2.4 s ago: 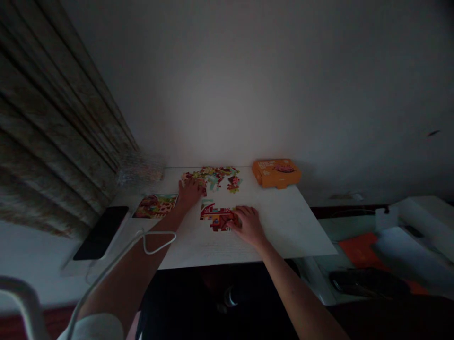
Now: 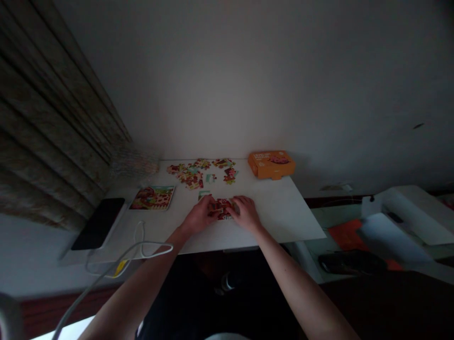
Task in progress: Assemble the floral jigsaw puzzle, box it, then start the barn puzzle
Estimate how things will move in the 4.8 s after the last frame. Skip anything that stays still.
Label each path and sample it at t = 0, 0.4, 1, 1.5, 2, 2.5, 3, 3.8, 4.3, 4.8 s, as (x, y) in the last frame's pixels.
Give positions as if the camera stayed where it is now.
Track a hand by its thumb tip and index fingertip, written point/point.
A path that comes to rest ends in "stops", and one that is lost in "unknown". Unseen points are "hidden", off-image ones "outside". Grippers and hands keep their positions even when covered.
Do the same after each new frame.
red barn wall puzzle piece: (214, 209) (210, 219) (204, 220) (206, 214) hidden hidden hidden hidden hidden hidden
left hand: (216, 213)/(215, 205) (206, 230)/(212, 221) (203, 228)/(205, 216) (202, 222)/(209, 216) (203, 222)/(211, 217) (203, 224)/(210, 216) (204, 226)/(211, 214) (212, 228)/(212, 211) (207, 225)/(211, 213) (209, 225)/(212, 211)
right hand: (228, 207)/(229, 201) (214, 218)/(210, 213) (205, 220)/(210, 216) (216, 215)/(213, 210) stops

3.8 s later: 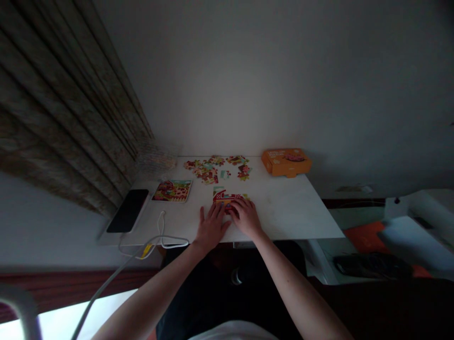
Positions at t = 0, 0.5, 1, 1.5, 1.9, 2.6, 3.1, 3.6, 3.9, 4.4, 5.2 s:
mint green sky puzzle piece: hidden hidden hidden hidden hidden (243, 154) (254, 156) (248, 182) (239, 189) stops
right hand: (231, 210)/(228, 204) (231, 210)/(228, 205) (231, 210)/(228, 205) (243, 177)/(241, 175) (242, 161)/(241, 158) (240, 160)/(239, 158) (254, 161)/(254, 153) (251, 183)/(252, 176) (242, 190)/(243, 186) (241, 194)/(241, 190) (235, 206)/(234, 198)

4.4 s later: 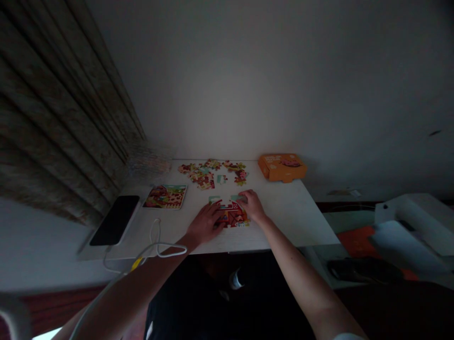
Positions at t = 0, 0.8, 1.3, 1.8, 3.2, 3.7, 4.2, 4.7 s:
yellow-green and brown puzzle piece: hidden (239, 182) (239, 182) (243, 187) (245, 205) (228, 228) (228, 229) (230, 232)
left hand: (222, 223)/(226, 213) (223, 223)/(227, 212) (219, 216)/(222, 209) (208, 184)/(206, 176) (212, 224)/(220, 213) stops
right hand: (238, 200)/(238, 196) (233, 213)/(231, 204) (242, 189)/(241, 182) (243, 188)/(243, 186) (247, 204)/(246, 200) (230, 228)/(229, 220) (229, 226)/(226, 220) (247, 191)/(247, 187)

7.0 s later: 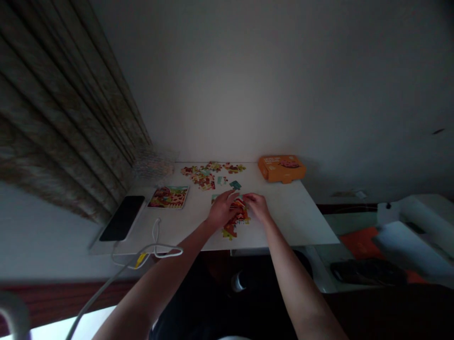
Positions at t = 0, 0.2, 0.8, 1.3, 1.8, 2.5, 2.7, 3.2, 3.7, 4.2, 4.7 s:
partly assembled barn puzzle: (236, 215) (236, 215) (236, 215) (236, 215) (236, 215) (236, 215) (236, 215) (236, 215) (228, 208) (227, 208) (227, 200)
yellow-green and brown puzzle piece: (229, 231) (229, 231) (229, 231) (229, 231) (229, 231) (229, 231) (229, 231) (229, 231) (226, 226) (226, 227) (226, 218)
barn roof peak puzzle piece: (240, 200) (241, 200) (232, 198) (226, 199) (226, 199) (226, 199) (226, 199) (226, 199) (223, 195) (223, 195) (224, 188)
pig corner puzzle piece with teal back: (236, 185) (236, 185) (236, 185) (236, 185) (236, 184) (239, 186) (241, 186) (239, 177) (243, 179) (239, 182) (237, 182)
left hand: (236, 209)/(238, 196) (240, 208)/(245, 198) (230, 204)/(231, 198) (227, 214)/(230, 203) (227, 215)/(230, 203) (226, 213)/(229, 204) (225, 213)/(229, 203) (222, 210)/(227, 201) (218, 204)/(221, 197) (217, 204)/(219, 196) (222, 199)/(223, 187)
right hand: (242, 197)/(241, 198) (243, 197)/(242, 198) (238, 200)/(236, 198) (240, 201)/(237, 199) (236, 190)/(238, 184) (238, 193)/(238, 185) (238, 192)/(241, 186) (240, 180)/(241, 180) (240, 179)/(240, 175) (239, 176)/(244, 177) (238, 181)/(239, 177)

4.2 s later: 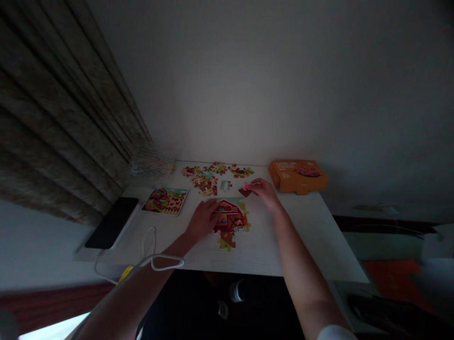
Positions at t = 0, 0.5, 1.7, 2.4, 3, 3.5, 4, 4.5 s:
partly assembled barn puzzle: (230, 217) (230, 208) stops
yellow-green and brown puzzle piece: (226, 242) (227, 230) (231, 225) stops
barn roof peak puzzle piece: (226, 202) (227, 195) stops
pig corner puzzle piece with teal back: (245, 191) (243, 190) (215, 244) stops
left hand: (218, 214)/(221, 203) (224, 207)/(227, 194) (209, 251)/(216, 242) (206, 199)/(210, 191) (196, 185)/(197, 178) (212, 187)/(212, 182) (212, 185)/(211, 179) (213, 181)/(212, 174)
right hand: (246, 184)/(251, 184) (244, 190)/(246, 185) (232, 207)/(233, 192) (235, 207)/(238, 191) (235, 208)/(238, 191) (234, 203)/(238, 190) (232, 208)/(235, 191) (231, 211)/(232, 193)

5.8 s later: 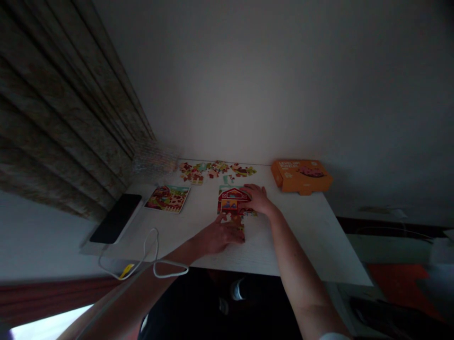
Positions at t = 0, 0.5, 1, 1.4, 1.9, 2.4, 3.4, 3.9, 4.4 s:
left hand: (231, 240)/(246, 246) (234, 243)/(243, 237) (236, 246)/(244, 236) (214, 251)/(221, 238) (216, 243)/(226, 237) (218, 243)/(229, 236) (203, 180)/(200, 172) (215, 177)/(215, 172) (215, 181)/(214, 177)
right hand: (237, 205)/(238, 190) (237, 206)/(239, 189) (237, 206)/(238, 190) (237, 206)/(238, 190) (235, 206)/(237, 190) (235, 206)/(235, 192) (245, 191)/(244, 187) stops

